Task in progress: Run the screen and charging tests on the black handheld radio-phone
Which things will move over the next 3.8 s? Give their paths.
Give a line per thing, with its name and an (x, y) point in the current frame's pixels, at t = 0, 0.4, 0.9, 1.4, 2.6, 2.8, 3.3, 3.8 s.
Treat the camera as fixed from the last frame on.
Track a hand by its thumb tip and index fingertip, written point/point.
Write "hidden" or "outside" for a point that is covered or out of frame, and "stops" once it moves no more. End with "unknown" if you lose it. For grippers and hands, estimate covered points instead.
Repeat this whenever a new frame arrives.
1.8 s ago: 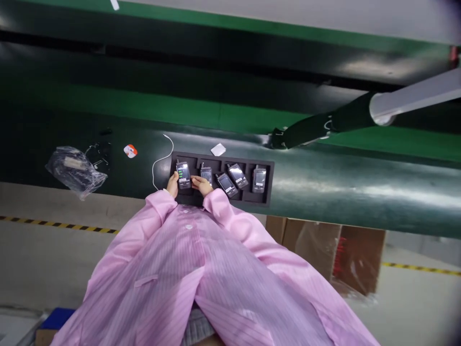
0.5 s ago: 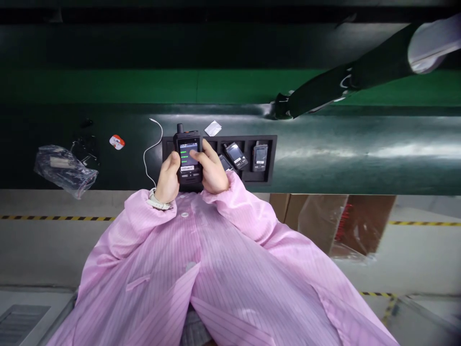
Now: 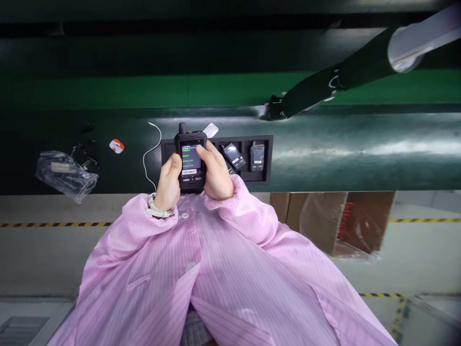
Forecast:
right hand: (195, 147)/(188, 143) (192, 158)/(185, 145) (207, 151)/(188, 147) (186, 165)/(188, 142) (192, 166)/(189, 142) (190, 165)/(189, 142) (194, 163)/(188, 141) (196, 168)/(190, 140)

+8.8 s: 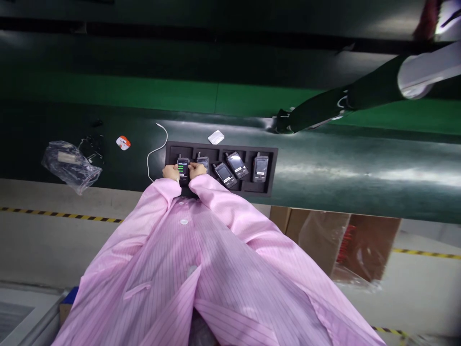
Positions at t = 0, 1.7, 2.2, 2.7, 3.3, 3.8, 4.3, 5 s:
right hand: (186, 163)/(189, 162) (26, 227)/(27, 222) outside outside outside outside outside outside

